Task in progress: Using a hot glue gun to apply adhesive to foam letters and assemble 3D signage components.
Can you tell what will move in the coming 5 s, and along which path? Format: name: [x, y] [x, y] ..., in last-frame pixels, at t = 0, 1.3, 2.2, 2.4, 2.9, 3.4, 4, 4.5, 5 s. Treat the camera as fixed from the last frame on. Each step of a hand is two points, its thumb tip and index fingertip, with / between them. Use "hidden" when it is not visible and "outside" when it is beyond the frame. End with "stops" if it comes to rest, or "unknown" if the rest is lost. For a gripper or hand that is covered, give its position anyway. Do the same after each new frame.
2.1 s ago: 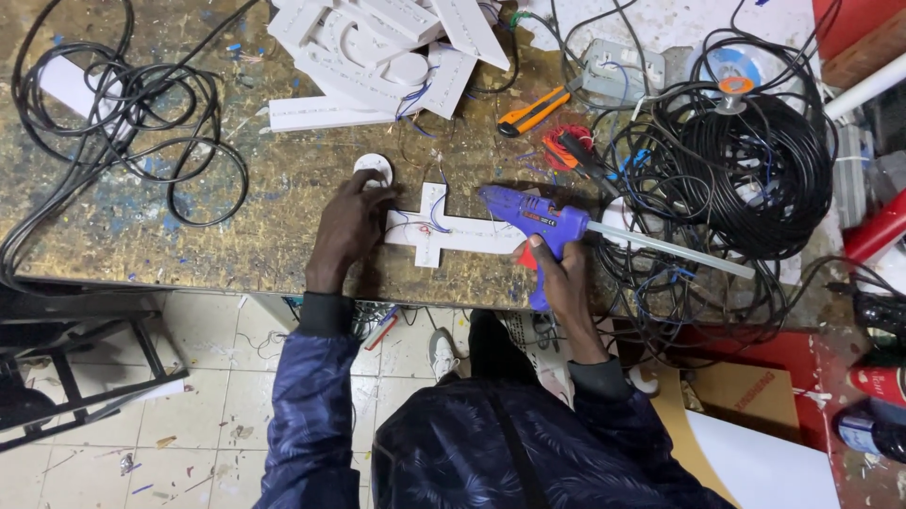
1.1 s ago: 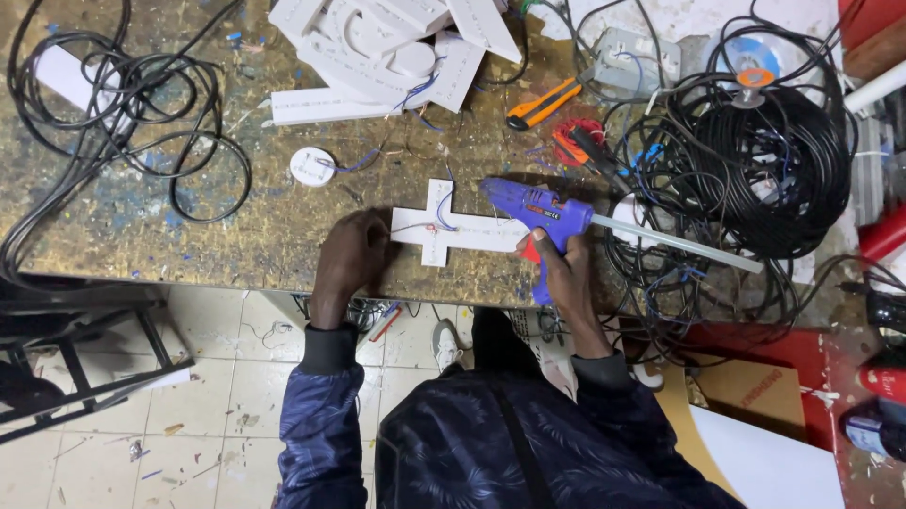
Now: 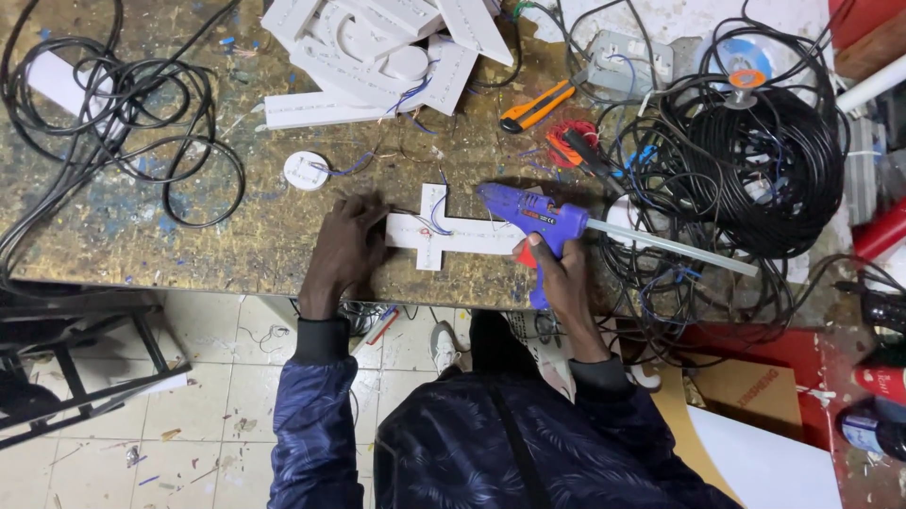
purple hot glue gun: [544, 219] [525, 240] [466, 223] [484, 220] [539, 210] [537, 225] [579, 244] [573, 247] [567, 245]
white foam letter t: [459, 235] [466, 236] [436, 234] [437, 233] [447, 227] [423, 229] stops
left hand: [382, 239]/[392, 213] [428, 248]/[413, 211] [418, 256]/[414, 250] [404, 256]/[389, 247] [427, 253]/[404, 236] [443, 257]/[427, 252] [471, 263]/[438, 238] stops
right hand: [535, 236]/[530, 237] [501, 270]/[500, 258] [449, 257]/[449, 249] [461, 242]/[471, 246] [518, 236]/[520, 220] [511, 247]/[518, 246] [564, 261]/[561, 271] [554, 265]/[549, 281] [553, 266]/[551, 270]

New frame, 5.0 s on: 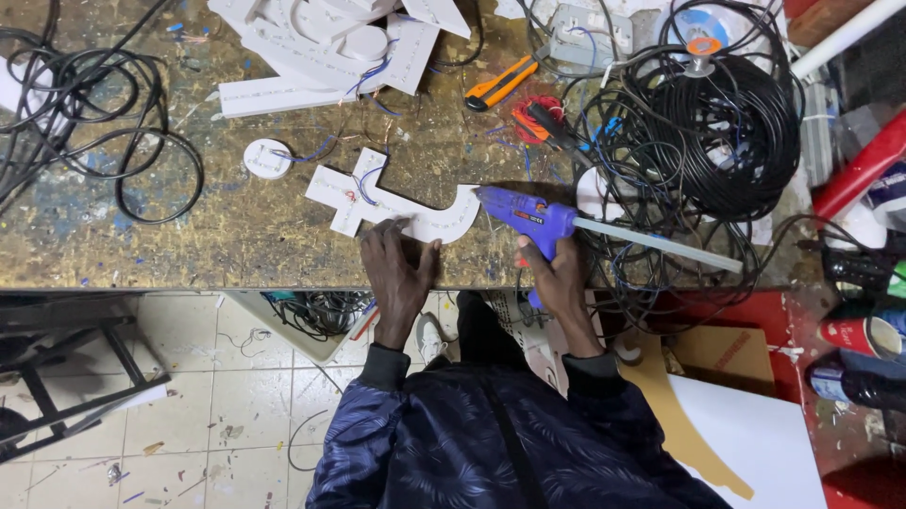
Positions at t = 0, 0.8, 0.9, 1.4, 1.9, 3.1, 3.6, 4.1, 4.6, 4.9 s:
purple hot glue gun: [535, 218] [543, 227] [534, 226] [494, 213] [540, 188] [407, 189] [368, 201] [346, 199] [343, 201] [338, 203]
white foam disc with wires: [266, 158] [266, 158] [266, 158] [266, 158] [266, 158] [265, 154] [298, 197] stops
white foam letter t: [389, 209] [392, 214] [392, 213] [385, 213] [419, 179] stops
left hand: [438, 243]/[405, 225] [437, 248]/[410, 227] [436, 248]/[408, 233] [424, 246]/[398, 228] [481, 239]/[464, 221] [278, 177]/[242, 145] [328, 222]/[255, 175] [305, 223]/[246, 180] stops
right hand: [522, 239]/[522, 243] [522, 246]/[524, 243] [513, 246]/[517, 246] [478, 233]/[490, 245] [534, 209]/[530, 217] [388, 212]/[396, 224] [354, 230]/[358, 234] [338, 225]/[347, 227] [334, 225]/[345, 228] [327, 229]/[338, 228]

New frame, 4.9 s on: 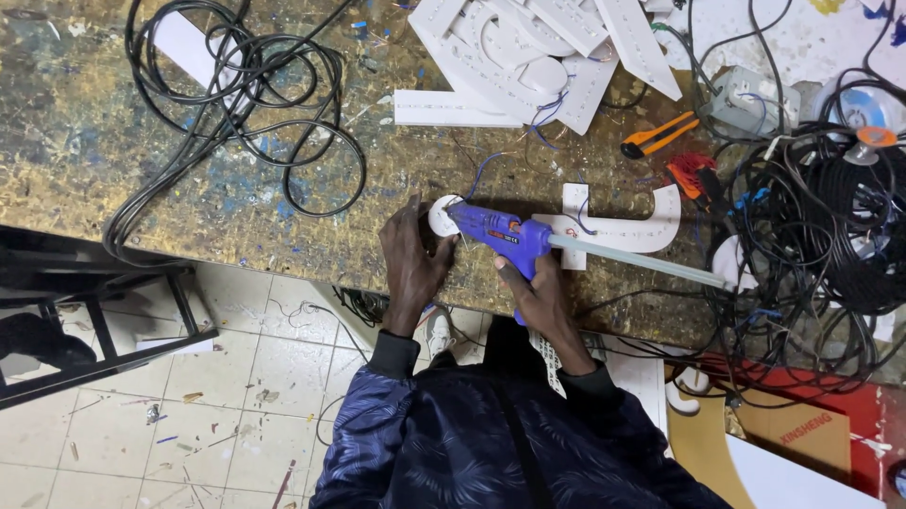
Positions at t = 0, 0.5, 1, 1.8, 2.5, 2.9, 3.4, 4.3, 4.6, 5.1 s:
purple hot glue gun: [508, 236] [514, 241] [516, 238] [516, 235] [511, 240] [516, 239] [528, 247] [514, 254] stops
right hand: [495, 260]/[499, 258] [506, 264]/[510, 263] [507, 260]/[510, 260] [503, 261]/[508, 257] [499, 264]/[504, 267] [503, 266]/[508, 260] [518, 272]/[521, 263] [508, 281]/[510, 272] [510, 276]/[512, 260] [506, 280]/[512, 278]

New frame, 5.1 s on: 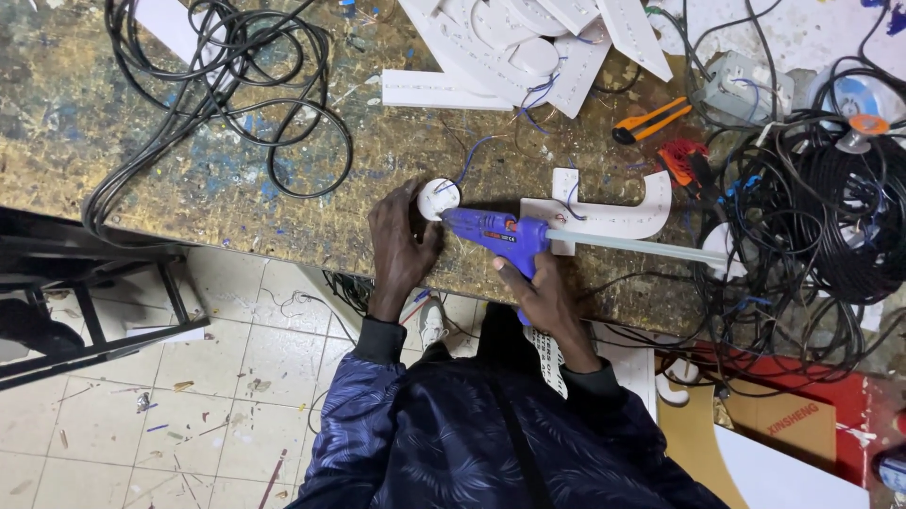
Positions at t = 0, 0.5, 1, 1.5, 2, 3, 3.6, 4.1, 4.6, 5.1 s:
purple hot glue gun: [505, 233] [508, 229] [524, 226] [521, 225] [523, 224] [495, 227] [500, 224] [499, 224] [537, 219] [555, 230]
right hand: [494, 263]/[501, 261] [493, 254]/[497, 248] [511, 249]/[515, 241] [505, 245]/[514, 236] [509, 251]/[516, 245] [486, 253]/[489, 254] [487, 248]/[495, 247] [488, 249]/[496, 246] [517, 241]/[517, 245] [537, 254]/[529, 257]

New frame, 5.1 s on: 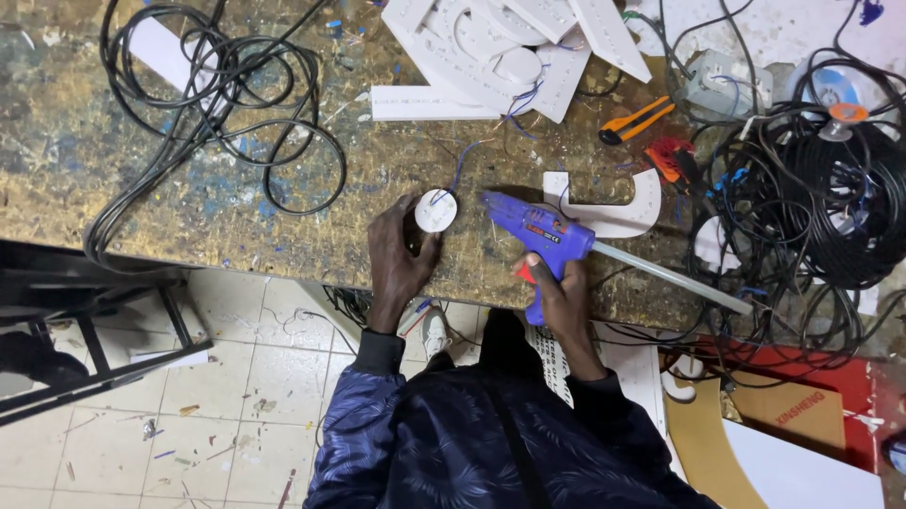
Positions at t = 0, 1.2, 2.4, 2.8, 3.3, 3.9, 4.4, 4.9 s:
purple hot glue gun: [548, 233] [690, 297] [713, 235] [720, 237] [744, 249] [706, 294] [674, 268] [618, 281]
white foam disc with wires: [435, 211] [598, 224] [626, 184] stops
white foam letter t: [592, 219] [592, 219] [585, 226] [616, 221] [626, 219] stops
white foam letter K: [606, 31] [606, 31] [606, 31] [606, 31] [606, 31] outside [495, 140] [468, 213]
left hand: [439, 237]/[411, 195] [585, 247]/[589, 202] [576, 233]/[547, 218] [603, 220]/[583, 216] [601, 89]/[614, 98] [604, 104]/[578, 116] [560, 263]/[551, 269] [545, 297]/[546, 295]
right hand: [531, 258]/[524, 261] [666, 311]/[657, 312] [700, 260]/[688, 258] [701, 261]/[704, 247] [708, 271]/[698, 294] [673, 304]/[644, 311] [653, 300]/[622, 282] [607, 313]/[595, 311]

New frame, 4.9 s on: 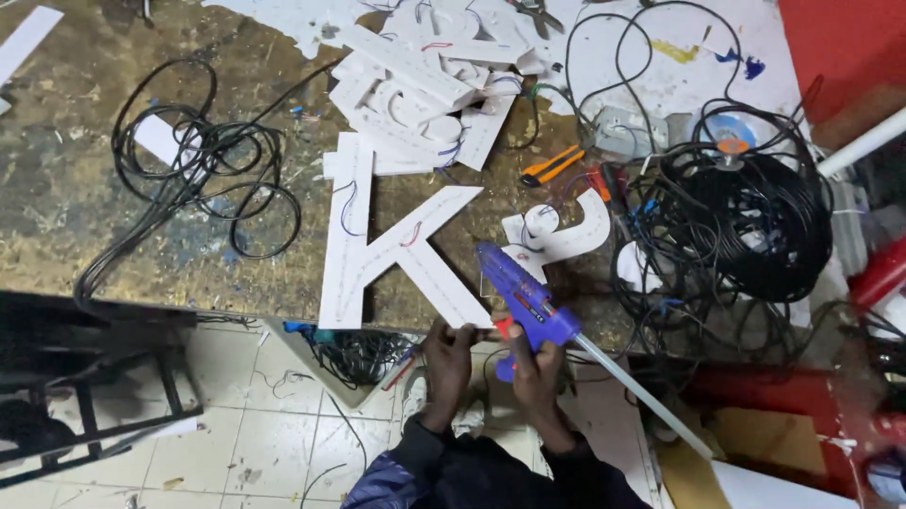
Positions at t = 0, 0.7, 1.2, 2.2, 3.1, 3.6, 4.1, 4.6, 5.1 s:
purple hot glue gun: [527, 301] [469, 280] [452, 273] [459, 270] [465, 274] [467, 252] stops
left hand: [469, 322]/[470, 322] [349, 221]/[338, 209] [351, 219]/[341, 211] stops
right hand: [516, 330]/[512, 332] [460, 297]/[466, 301] [443, 290]/[451, 296] [444, 293]/[458, 288] [444, 298]/[460, 294] [455, 267]/[450, 286] [456, 270]/[456, 285] [456, 267]/[456, 285] [452, 268]/[458, 292]

